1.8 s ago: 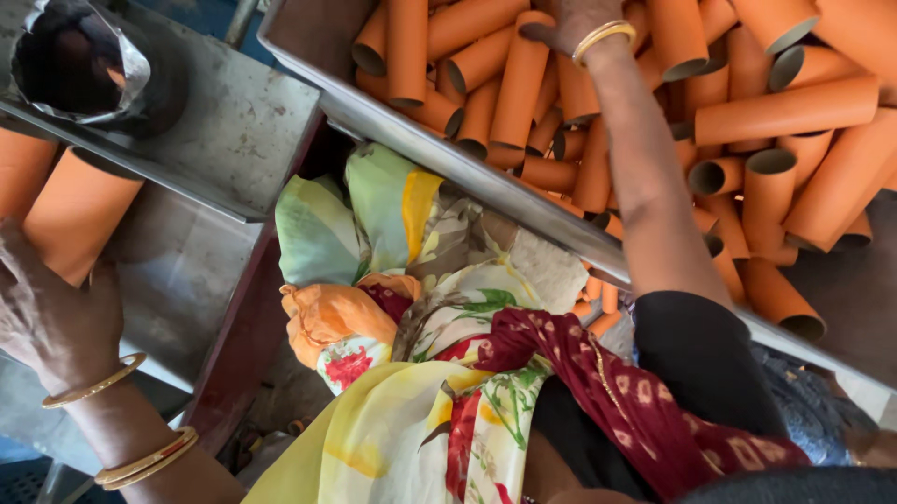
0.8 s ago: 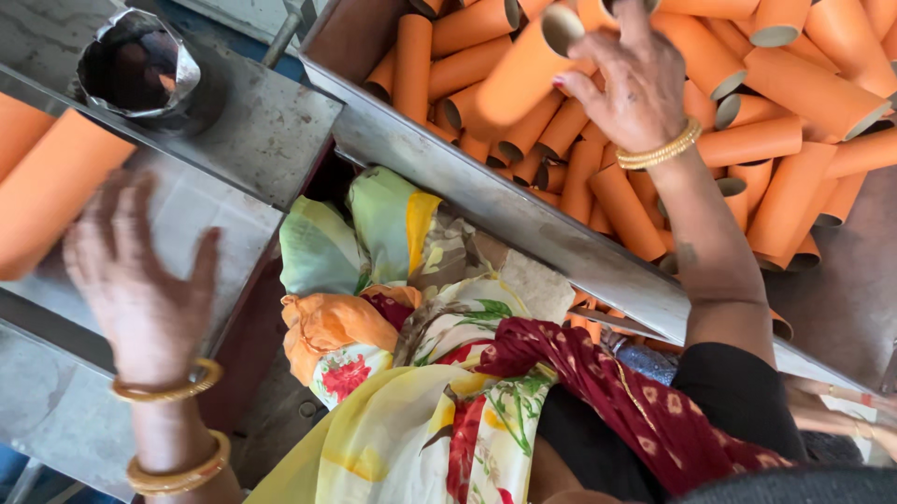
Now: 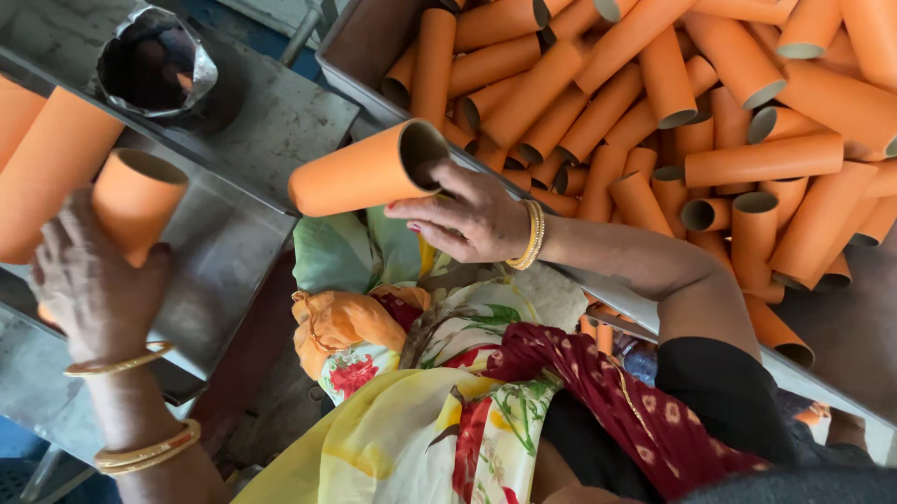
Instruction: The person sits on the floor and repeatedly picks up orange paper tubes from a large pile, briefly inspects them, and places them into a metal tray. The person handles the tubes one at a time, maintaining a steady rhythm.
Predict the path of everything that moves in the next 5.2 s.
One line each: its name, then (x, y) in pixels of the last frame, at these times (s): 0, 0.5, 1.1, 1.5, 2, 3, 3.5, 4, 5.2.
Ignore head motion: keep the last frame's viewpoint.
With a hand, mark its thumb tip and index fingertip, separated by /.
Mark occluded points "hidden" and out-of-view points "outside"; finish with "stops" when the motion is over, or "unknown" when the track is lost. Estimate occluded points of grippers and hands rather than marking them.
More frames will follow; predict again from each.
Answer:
orange paper tube: (126, 217) outside outside outside outside outside outside outside hidden
orange paper tube: (367, 171) (350, 213) (95, 205) (92, 194) outside outside outside outside hidden
orange paper tube: hidden hidden (499, 115) (547, 129) (463, 34) (73, 198) (52, 192) outside outside
orange paper tube: hidden hidden hidden hidden hidden (505, 76) (500, 83) (449, 68) (35, 203)
left hand: (158, 254)/(91, 201) (271, 284)/(188, 200) (141, 240)/(55, 186) (135, 229)/(51, 182) (310, 227)/(226, 142) (109, 245)/(30, 207) (114, 234)/(36, 203) (89, 242)/(27, 204) (100, 234)/(5, 195)
right hand: (417, 227)/(393, 212) (419, 274)/(392, 277) (476, 93)/(480, 44) (473, 137)/(467, 101) (476, 94)/(512, 8) (457, 134)/(453, 114) (457, 129)/(447, 101) (483, 21)/(487, 17) (493, 135)/(491, 119)

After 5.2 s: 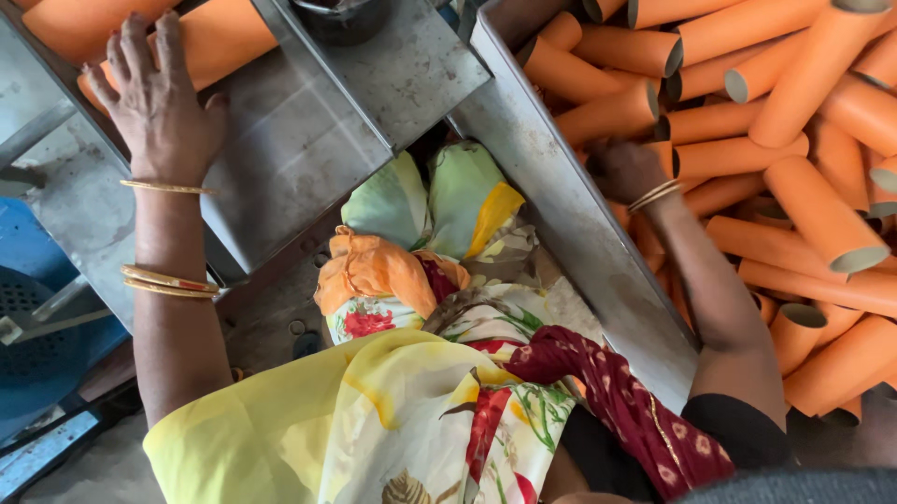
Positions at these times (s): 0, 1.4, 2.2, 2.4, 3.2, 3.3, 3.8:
orange paper tube: (193, 50) (73, 32) (73, 32) hidden hidden hidden hidden
orange paper tube: (608, 116) (194, 47) (130, 60) (130, 60) hidden hidden hidden
orange paper tube: hidden (566, 89) (433, 103) (299, 83) (138, 54) stops
orange paper tube: hidden hidden (613, 95) (593, 92) (640, 42) (641, 35) (189, 21)
left hand: (215, 105)/(161, 32) (242, 92)/(191, 17) (461, 174)/(417, 62) (326, 89)/(270, 5) (353, 109)/(319, 15) (408, 131)/(380, 23) (223, 76)/outside
right hand: (585, 170)/(588, 155) (569, 120)/(591, 72) (531, 128)/(524, 109) (576, 118)/(594, 84) (656, 36)/(710, 8) (664, 54)/(716, 11) (558, 42)/outside

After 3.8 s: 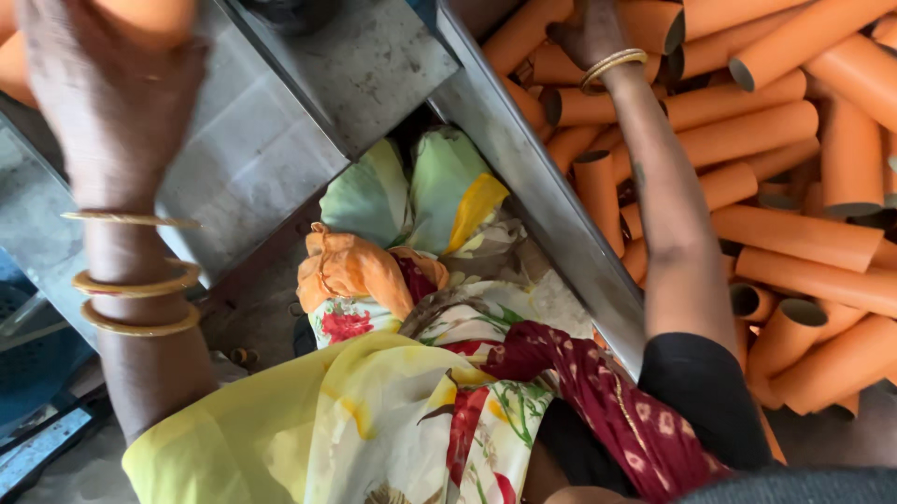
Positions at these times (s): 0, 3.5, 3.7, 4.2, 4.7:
orange paper tube: hidden (157, 52) (147, 45) (99, 64) hidden
bunch of orange paper tubes: hidden (671, 26) (685, 40) (566, 24) (302, 112)
left hand: (188, 75)/outside (187, 114)/(113, 31) (190, 104)/(112, 19) (189, 47)/(132, 0) (165, 167)/(79, 91)
right hand: (547, 26)/outside (718, 3)/outside (719, 20)/outside outside (351, 72)/(358, 11)

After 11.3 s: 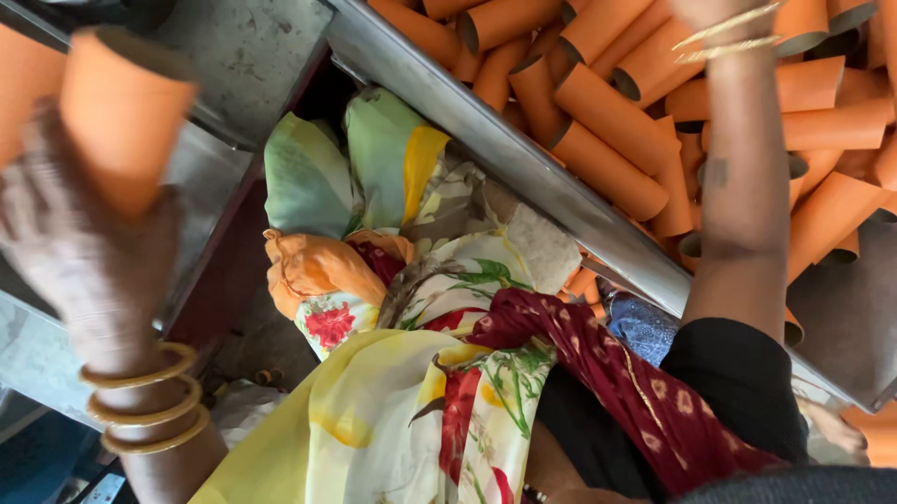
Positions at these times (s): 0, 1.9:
left hand: (164, 205)/(53, 132) (98, 209)/(49, 208)

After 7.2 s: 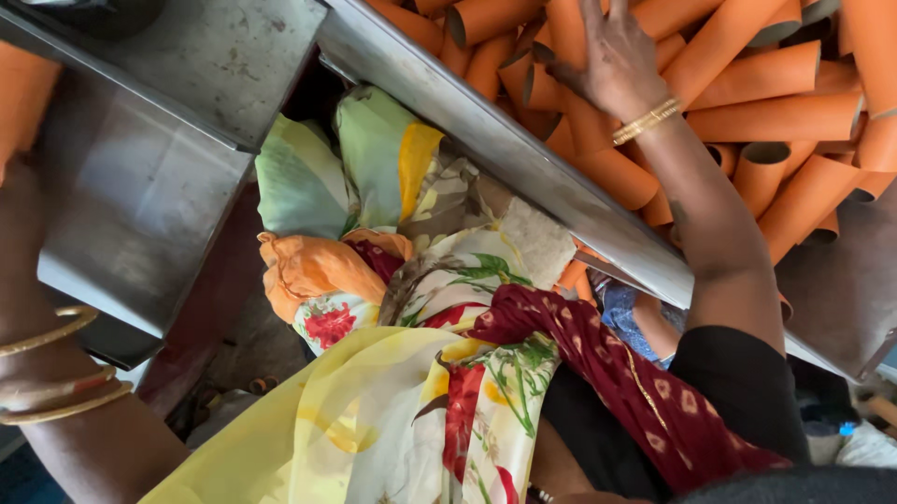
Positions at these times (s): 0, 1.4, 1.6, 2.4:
orange paper tube: hidden hidden (465, 23) (24, 108)

